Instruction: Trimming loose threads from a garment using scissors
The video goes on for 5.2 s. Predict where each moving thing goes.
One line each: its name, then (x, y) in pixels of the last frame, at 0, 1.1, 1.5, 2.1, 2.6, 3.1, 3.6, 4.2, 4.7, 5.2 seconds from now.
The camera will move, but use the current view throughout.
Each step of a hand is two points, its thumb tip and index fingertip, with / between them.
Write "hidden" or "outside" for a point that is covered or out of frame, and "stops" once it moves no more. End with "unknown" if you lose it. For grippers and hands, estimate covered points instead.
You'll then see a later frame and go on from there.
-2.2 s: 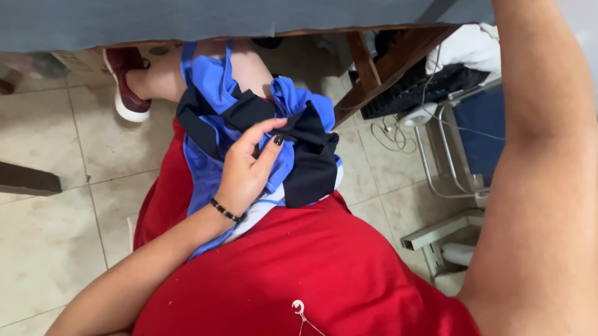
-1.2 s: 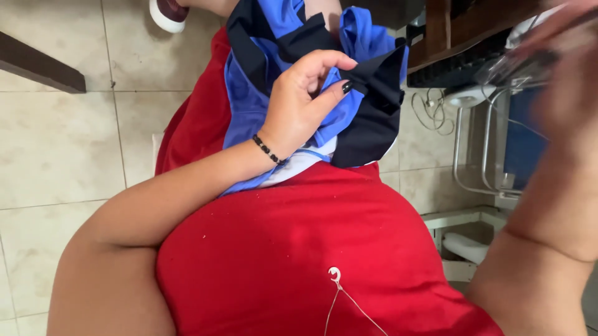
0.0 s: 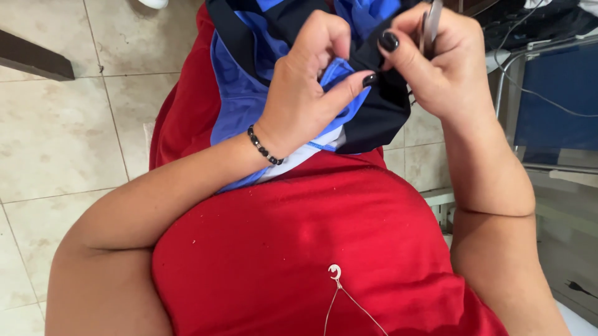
blue, black and white garment: (327, 77) (329, 69) (328, 72) (327, 76) (331, 77) (333, 78) (333, 77) (340, 73) (328, 80) (328, 81)
small metal scissors: (431, 26) (383, 83) (383, 80) (374, 90) (429, 66) (403, 86) (414, 67) (421, 80) (408, 109) (400, 108)
left hand: (367, 75)/(341, 60) (355, 61)/(361, 58) (361, 65)/(368, 61) (361, 69)/(368, 68) (366, 83)/(370, 68) (359, 87)/(362, 72) (368, 91)/(353, 60) (370, 86)/(377, 88) (365, 90)/(364, 103) (372, 94)/(372, 98)
right hand: (385, 33)/(389, 41) (395, 92)/(389, 83) (395, 87)/(387, 95) (386, 96)/(379, 106) (378, 83)/(383, 69) (385, 69)/(381, 64) (378, 70)/(375, 73) (427, 95)/(426, 67) (407, 111)/(419, 98) (408, 114)/(396, 117)

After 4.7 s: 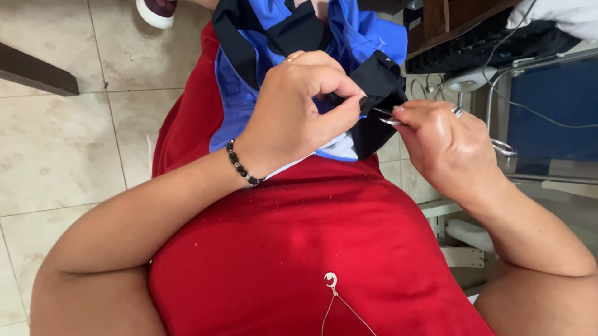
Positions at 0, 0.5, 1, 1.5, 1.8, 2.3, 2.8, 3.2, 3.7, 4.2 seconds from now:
blue, black and white garment: (322, 93) (323, 93) (324, 92) (324, 92) (324, 93) (323, 92) (325, 87) (322, 66) (321, 69) (326, 56)
small metal scissors: (397, 119) (389, 119) (382, 116) (380, 116) (379, 117) (379, 120) (435, 108) (431, 104) (440, 82) (432, 84)
left hand: (356, 102)/(355, 113) (363, 105)/(363, 109) (366, 105)/(366, 109) (365, 106)/(366, 110) (367, 108)/(365, 112) (367, 108)/(364, 115) (372, 97)/(363, 55) (372, 105)/(361, 95) (358, 112)/(329, 126) (368, 96)/(353, 108)
right hand: (396, 121)/(406, 110) (396, 124)/(386, 127) (390, 120)/(382, 128) (387, 120)/(384, 128) (385, 124)/(382, 128) (386, 124)/(384, 128) (387, 94)/(391, 88) (382, 91)/(382, 87) (414, 54)/(410, 51) (415, 53)/(417, 51)

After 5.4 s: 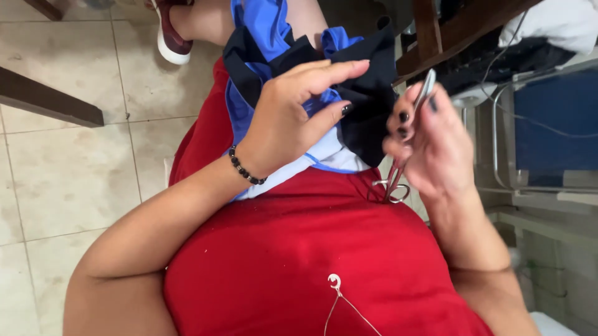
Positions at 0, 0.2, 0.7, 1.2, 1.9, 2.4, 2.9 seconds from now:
blue, black and white garment: (318, 98) (314, 105) (311, 88) (316, 89) (315, 87) (314, 82) (323, 87)
small metal scissors: (407, 140) (399, 146) (382, 124) (364, 128) (369, 127) (411, 59) hidden
left hand: (341, 106)/(361, 65) (347, 107)/(363, 76) (347, 127)/(378, 84) (349, 132)/(382, 91) (347, 137)/(385, 85) (340, 136)/(365, 42) (330, 122)/(352, 121)
right hand: (425, 107)/(415, 95) (407, 152)/(392, 146) (395, 138)/(385, 120) (376, 131)/(381, 132) (382, 131)/(384, 135) (370, 89)/(368, 55) unknown

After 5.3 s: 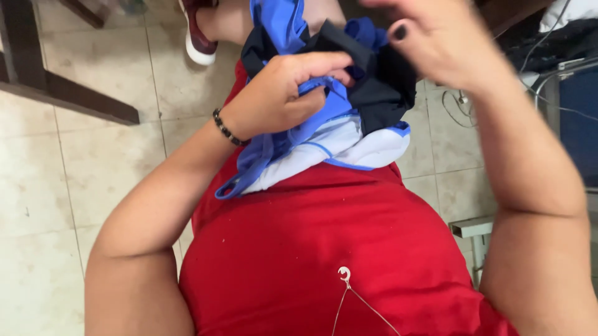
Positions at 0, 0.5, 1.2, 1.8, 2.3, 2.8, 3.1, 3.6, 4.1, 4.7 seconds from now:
blue, black and white garment: (322, 105) (323, 106) (320, 98) (337, 104) (331, 97) stops
left hand: (314, 89)/(349, 62) (332, 80)/(346, 68) (304, 65)/(302, 32) (370, 79)/(363, 39) (307, 97)/(298, 72) (318, 86)/(314, 43) (306, 51)/(304, 21) (282, 59)/(295, 37) (320, 67)/(321, 71) (311, 84)/(315, 88)
right hand: (393, 27)/outside (407, 58)/(402, 49) (355, 125)/(364, 98) (411, 70)/(413, 56) (386, 108)/(393, 84) (356, 98)/(363, 74) (348, 90)/(359, 83) (337, 113)/(346, 102) (346, 117)/(355, 90) (343, 101)/(346, 91)

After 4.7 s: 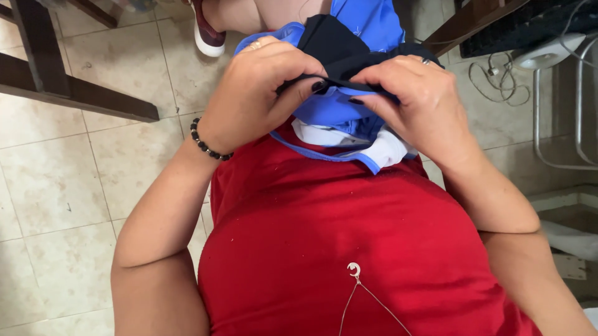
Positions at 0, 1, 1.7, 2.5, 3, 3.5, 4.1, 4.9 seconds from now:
blue, black and white garment: (338, 86) (336, 93) (346, 83) (334, 85) (337, 85) (338, 91) (345, 89) (359, 88)
left hand: (317, 78)/(322, 81) (337, 82)/(338, 77) (315, 81)/(314, 87) (295, 84)/(302, 103) (304, 136)/(316, 137) (286, 120)/(314, 120) (275, 121)/(305, 104) (344, 105)/(343, 109)
right hand: (354, 92)/(357, 80) (374, 80)/(371, 73) (401, 82)/(400, 88) (361, 122)/(350, 111) (354, 22)/(386, 24) (361, 62)/(353, 59) (395, 130)/(382, 132) (395, 110)/(393, 105)

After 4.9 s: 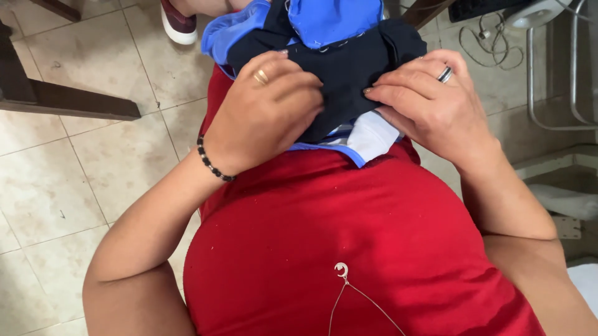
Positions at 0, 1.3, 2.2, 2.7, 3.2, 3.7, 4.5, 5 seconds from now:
blue, black and white garment: (332, 75) (323, 75) (307, 74) (309, 65) (320, 74) (314, 72) (317, 84) (315, 86)
left hand: (316, 96)/(316, 101) (299, 90)/(331, 70) (296, 110)/(312, 92) (325, 105)/(309, 99) (303, 104)/(333, 89) (304, 135)/(321, 123) (313, 118)/(298, 136) (310, 115)/(299, 130)
right hand: (375, 95)/(372, 90) (366, 76)/(365, 70) (329, 86)/(335, 81) (322, 90)/(343, 88) (350, 95)/(341, 58) (338, 129)/(347, 117) (343, 129)/(346, 120) (332, 122)/(335, 117)

